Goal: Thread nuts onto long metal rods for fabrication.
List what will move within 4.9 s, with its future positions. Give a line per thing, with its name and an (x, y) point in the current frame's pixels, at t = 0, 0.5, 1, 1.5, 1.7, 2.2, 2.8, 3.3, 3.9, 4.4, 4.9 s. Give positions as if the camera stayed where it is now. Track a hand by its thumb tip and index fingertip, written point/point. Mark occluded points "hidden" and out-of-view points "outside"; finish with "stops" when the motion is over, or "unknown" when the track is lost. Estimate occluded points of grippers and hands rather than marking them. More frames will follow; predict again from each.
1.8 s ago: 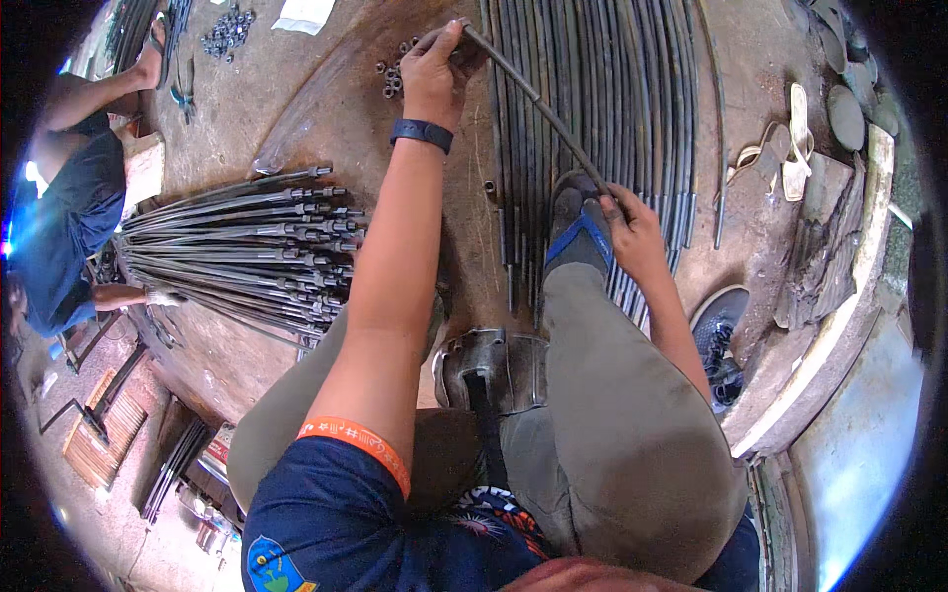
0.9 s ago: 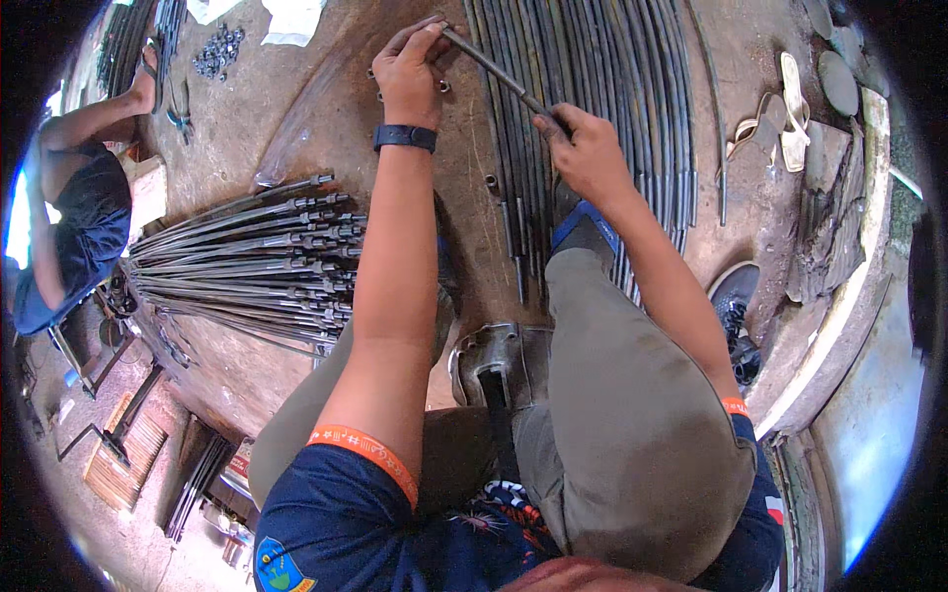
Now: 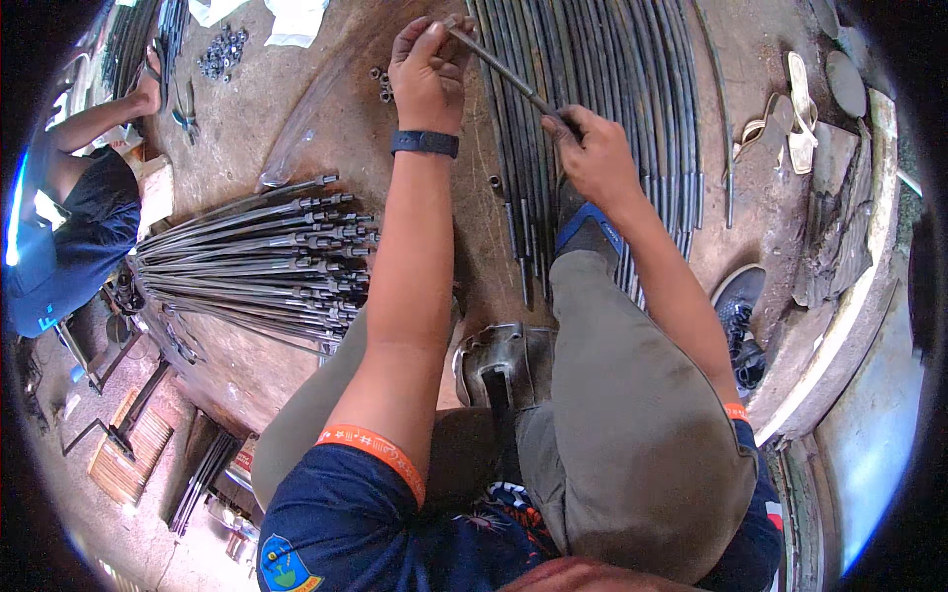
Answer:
long threaded metal rod: (548, 111) (550, 112) (562, 129) (562, 129) (562, 126) (568, 125) (584, 126) (591, 124) (593, 130) (587, 129) (585, 130)
small hex nut: (447, 28) (448, 30) (449, 36) (451, 31) (450, 32) (462, 34) (485, 34) (506, 36) (512, 46) stops
left hand: (425, 23)/(431, 23) (422, 16)/(434, 18) (439, 29)/(439, 33) (437, 23)/(442, 18) (436, 46)/(437, 40) (440, 25)/(452, 20) (475, 33)/(473, 40) (490, 61)/(470, 57) (481, 48)/(486, 50) (475, 50)/(496, 44) (498, 54)/(500, 46)
right hand: (547, 122)/(559, 128) (545, 126)/(562, 126) (574, 149)/(589, 140) (579, 151)/(590, 140) (582, 154)/(592, 143) (587, 156)/(597, 144) (601, 158)/(610, 145) (611, 154)/(618, 143) (610, 158)/(616, 146) stops

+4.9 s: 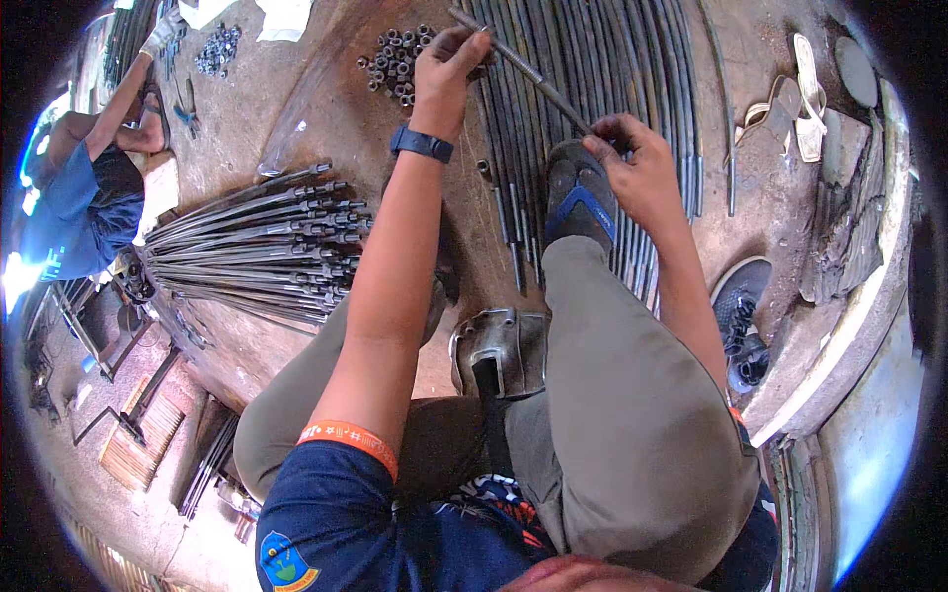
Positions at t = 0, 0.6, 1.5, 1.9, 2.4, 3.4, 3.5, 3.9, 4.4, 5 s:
long threaded metal rod: (569, 112) (565, 114) (544, 123) stops
small hex nut: (486, 36) (481, 36) (463, 56) stops
dark metal sleeve nut: (484, 169) (483, 163) (430, 34) (439, 41) (441, 45) (442, 38) (445, 37) (448, 35) (440, 30) (432, 24)
left hand: (474, 39)/(479, 31) (487, 170)/(477, 148) (413, 30)/(421, 33) (429, 29)/(430, 34) (429, 20)/(425, 29) (418, 23)/(420, 31) (427, 22)/(427, 31) (434, 23)/(431, 30) (431, 10)/(426, 31) (406, 14)/(423, 26)
right hand: (589, 142)/(597, 132) (584, 141)/(594, 131) (569, 156)/(580, 142) stops

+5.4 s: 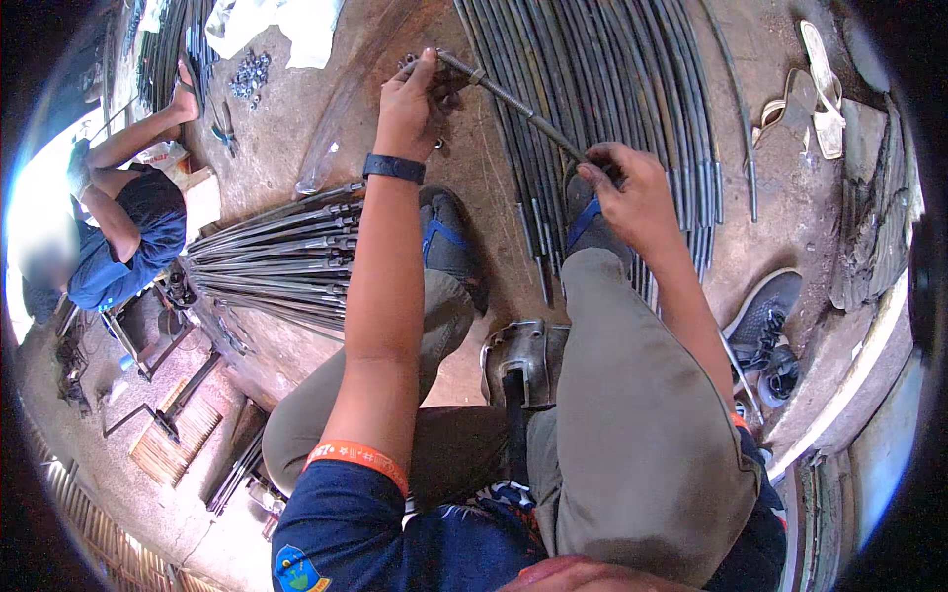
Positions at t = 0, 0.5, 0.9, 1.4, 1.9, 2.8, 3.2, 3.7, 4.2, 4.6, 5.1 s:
left hand: (425, 51)/(447, 65) (421, 38)/(456, 44) (426, 45)/(443, 49) (423, 47)/(445, 53) (433, 50)/(438, 58) (437, 55)/(439, 49) (433, 55)/(433, 59) (425, 57)/(437, 55) (422, 59)/(433, 59) (426, 55)/(436, 47) (433, 59)/(440, 59)

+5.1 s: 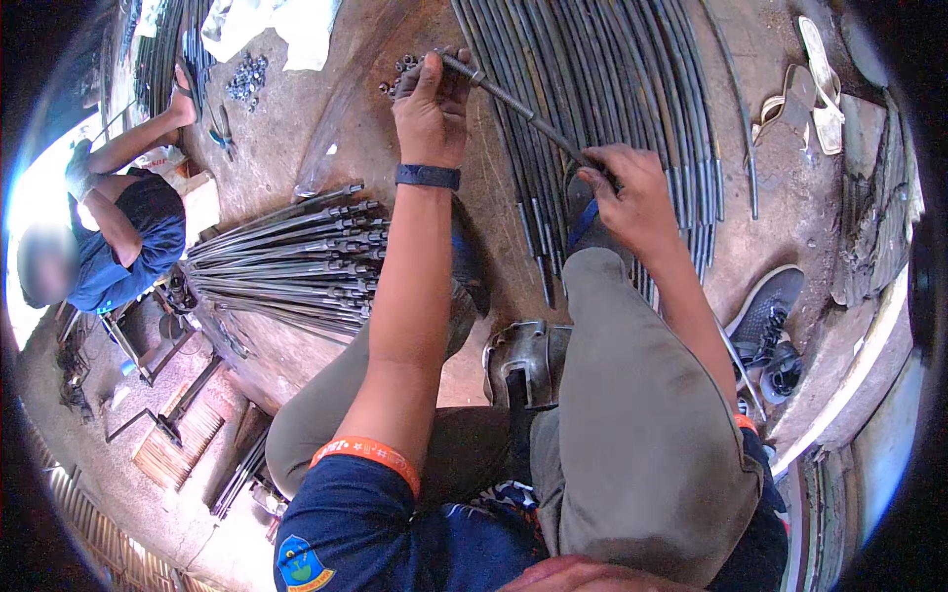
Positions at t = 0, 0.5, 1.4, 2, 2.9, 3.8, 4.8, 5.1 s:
dark metal sleeve nut: (441, 56) (442, 55) (455, 73) (449, 68) (438, 61) (441, 126) (448, 64) (445, 63)
left hand: (431, 60)/(437, 60) (439, 59)/(436, 51) (447, 44)/(448, 61) (443, 53)/(449, 52) (419, 62)/(423, 67) (439, 116)/(443, 105) (430, 53)/(443, 57) (419, 50)/(425, 57)

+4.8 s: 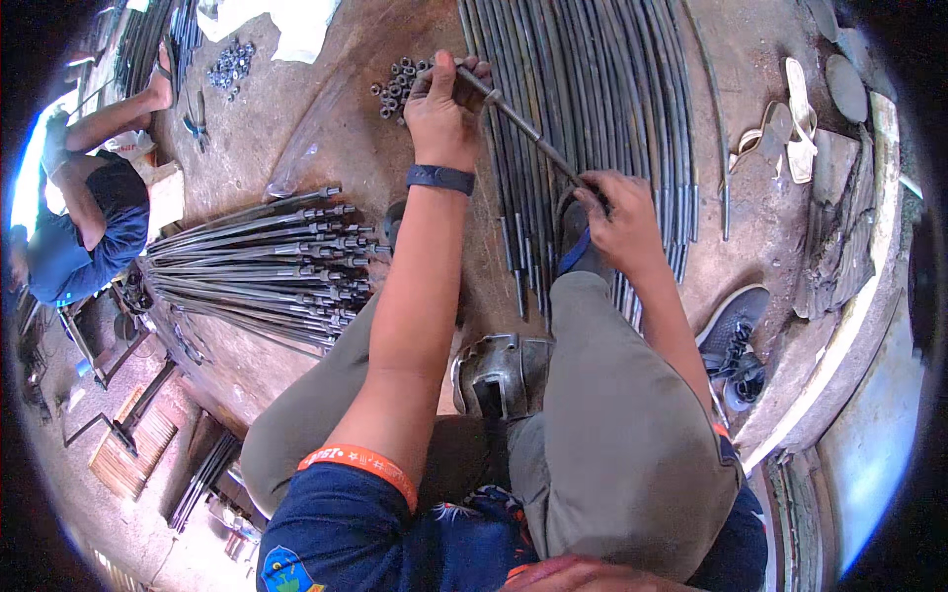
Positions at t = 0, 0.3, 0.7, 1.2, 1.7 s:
long threaded metal rod: (557, 160) (560, 161) (559, 165) (550, 179) (544, 183)
small hex nut: (493, 98) (492, 96) (492, 98) (473, 109) (465, 115)
dark metal sleeve nut: (456, 71) (453, 70) (442, 65) (433, 95) (427, 97)
left hand: (441, 57)/(451, 64) (431, 53)/(432, 60) (432, 45)/(424, 60) (443, 99)/(436, 98) (428, 84)/(426, 98)
right hand: (583, 195)/(588, 181) (583, 196)/(588, 182) (582, 199)/(587, 185) (572, 209)/(577, 193) (566, 212)/(571, 197)

